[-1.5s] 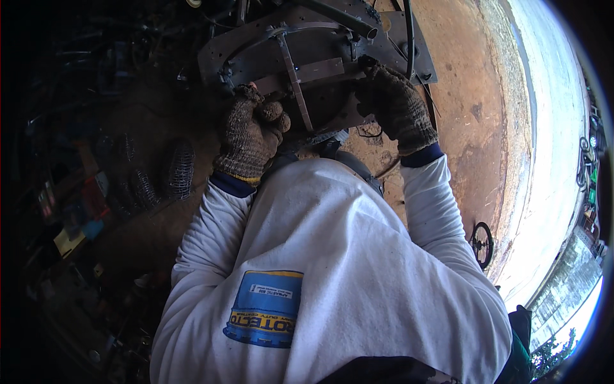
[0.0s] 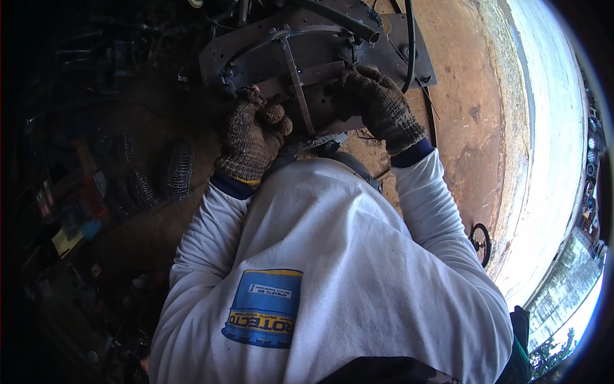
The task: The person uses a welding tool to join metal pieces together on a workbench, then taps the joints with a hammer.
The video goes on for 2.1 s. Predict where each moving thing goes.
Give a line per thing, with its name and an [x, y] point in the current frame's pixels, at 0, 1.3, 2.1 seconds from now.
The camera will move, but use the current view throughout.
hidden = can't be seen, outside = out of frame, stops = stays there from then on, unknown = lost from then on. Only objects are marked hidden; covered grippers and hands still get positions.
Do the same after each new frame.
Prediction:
black welding electrode holder with cable: hidden outside [538, 131]

